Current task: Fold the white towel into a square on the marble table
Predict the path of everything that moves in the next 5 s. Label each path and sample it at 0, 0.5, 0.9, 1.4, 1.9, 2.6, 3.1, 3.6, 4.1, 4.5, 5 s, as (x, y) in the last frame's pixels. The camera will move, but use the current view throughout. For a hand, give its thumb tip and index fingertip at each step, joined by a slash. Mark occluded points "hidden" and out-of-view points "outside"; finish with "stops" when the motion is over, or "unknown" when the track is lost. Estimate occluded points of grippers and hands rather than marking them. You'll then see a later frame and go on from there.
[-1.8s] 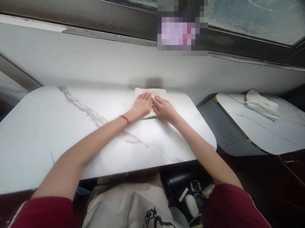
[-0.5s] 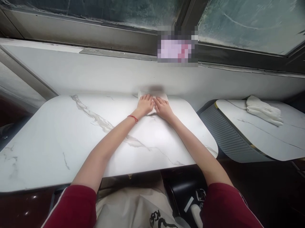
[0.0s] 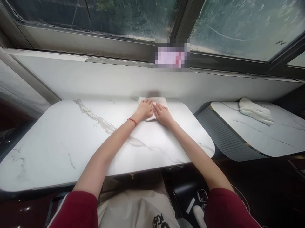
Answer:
folded white towel: (153, 108) (179, 140) (193, 138) (184, 116) (177, 108) (182, 146) (167, 116) (160, 106) stops
left hand: (153, 109)/(152, 105) (179, 137)/(177, 131) (192, 147)/(189, 136) (184, 120)/(181, 112) (178, 111)/(175, 104) (181, 152)/(178, 141) (165, 121)/(164, 113) (161, 108)/(159, 102) stops
right hand: (155, 111)/(153, 106) (180, 141)/(175, 134) (195, 145)/(192, 137) (187, 118)/(182, 112) (180, 109)/(175, 104) (183, 142)/(184, 145) (168, 117)/(167, 116) (163, 105)/(161, 105) stops

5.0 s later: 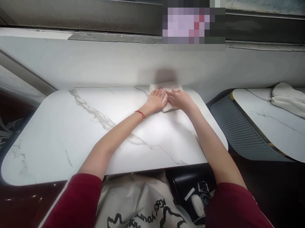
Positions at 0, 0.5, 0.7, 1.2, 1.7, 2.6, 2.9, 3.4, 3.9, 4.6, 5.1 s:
folded white towel: (166, 97) (166, 117) (164, 145) (148, 115) (143, 96) (144, 97) (152, 122) (148, 139) (135, 107) (122, 96) (123, 108)
left hand: (166, 100)/(165, 91) (162, 122)/(162, 111) (160, 149)/(158, 137) (150, 119)/(146, 111) (142, 100)/(140, 91) (143, 102)/(141, 92) (150, 129)/(149, 116) (150, 145)/(146, 130) (128, 114)/(131, 106) (117, 105)/(118, 96) (116, 114)/(119, 114)
right hand: (169, 97)/(166, 92) (167, 117)/(166, 116) (164, 142)/(164, 144) (156, 126)/(148, 115) (144, 99)/(142, 93) (146, 101)/(142, 94) (155, 126)/(150, 119) (153, 149)/(146, 139) (136, 115)/(132, 106) (125, 102)/(119, 95) (128, 113)/(121, 112)

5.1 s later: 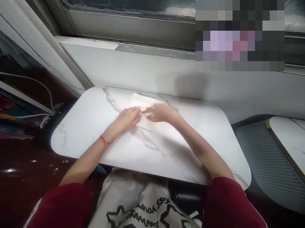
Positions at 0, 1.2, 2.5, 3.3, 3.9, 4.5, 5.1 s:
folded white towel: (146, 111) (122, 102) (94, 134) (130, 102) (134, 95) (141, 135) (165, 147)
left hand: (139, 116)/(140, 116) (117, 110)/(118, 102) unknown
right hand: (149, 117)/(142, 114) (123, 111)/(120, 105) (92, 142)/(90, 138) (131, 107)/(129, 102) (136, 100)/(133, 96) (143, 142)/(141, 133) (161, 153)/(168, 145)

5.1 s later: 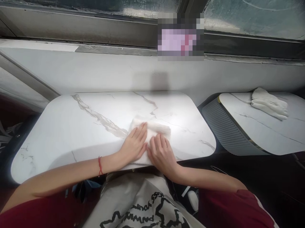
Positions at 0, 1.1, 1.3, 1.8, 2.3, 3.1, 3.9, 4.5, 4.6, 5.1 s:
folded white towel: (149, 140) (152, 99) (152, 99) (153, 105) (170, 136) (188, 119) (172, 98) (171, 98) (171, 100) (172, 142)
left hand: (146, 142)/(147, 129) (153, 100)/(151, 92) (153, 99)/(151, 91) (153, 106)/(152, 98) (169, 139)/(170, 127) (189, 121)/(187, 110) (175, 99)/(170, 91) (173, 101)/(170, 92) (172, 103)/(170, 94) (171, 147)/(172, 131)
right hand: (147, 146)/(151, 137) (155, 101)/(149, 96) (155, 100)/(150, 96) (155, 108)/(151, 101) (171, 141)/(168, 130) (191, 121)/(185, 113) (176, 98)/(170, 95) (175, 99)/(170, 95) (175, 102)/(170, 97) (174, 144)/(169, 134)

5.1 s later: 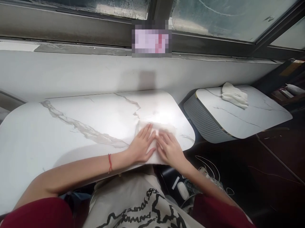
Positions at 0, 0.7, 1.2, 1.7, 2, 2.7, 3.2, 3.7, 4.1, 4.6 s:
folded white towel: (155, 142) (147, 143) (136, 116) (123, 102) (124, 103) (125, 120) (118, 155) (106, 146) (97, 124) (87, 111)
left hand: (155, 146)/(155, 130) (156, 150)/(151, 128) (135, 118)/(134, 106) (124, 103)/(122, 94) (125, 104)/(123, 95) (126, 122)/(123, 111) (118, 159)/(117, 141) (103, 150)/(104, 134) (94, 128)/(94, 116) (84, 116)/(83, 105)
right hand: (157, 144)/(152, 134) (153, 143)/(149, 128) (138, 115)/(135, 105) (126, 102)/(125, 94) (127, 102)/(125, 94) (128, 120)/(125, 110) (124, 162)/(117, 143) (109, 156)/(99, 143) (97, 133)/(92, 122) (86, 119)/(82, 110)

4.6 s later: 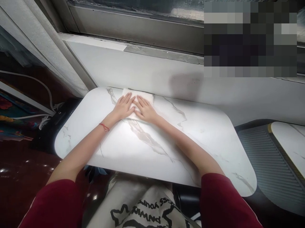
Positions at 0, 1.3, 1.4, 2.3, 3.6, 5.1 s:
folded white towel: (136, 104) (135, 104) (135, 110) (130, 153) (112, 98) (133, 151)
left hand: (133, 107)/(135, 97) (134, 107)/(138, 97) (133, 113)/(137, 102) (129, 148)/(134, 134) (111, 97)/(112, 89) (133, 150)/(139, 135)
right hand: (135, 111)/(133, 101) (134, 112)/(135, 102) (134, 118)/(134, 107) (124, 170)/(128, 144) (113, 106)/(113, 99) (134, 166)/(134, 150)

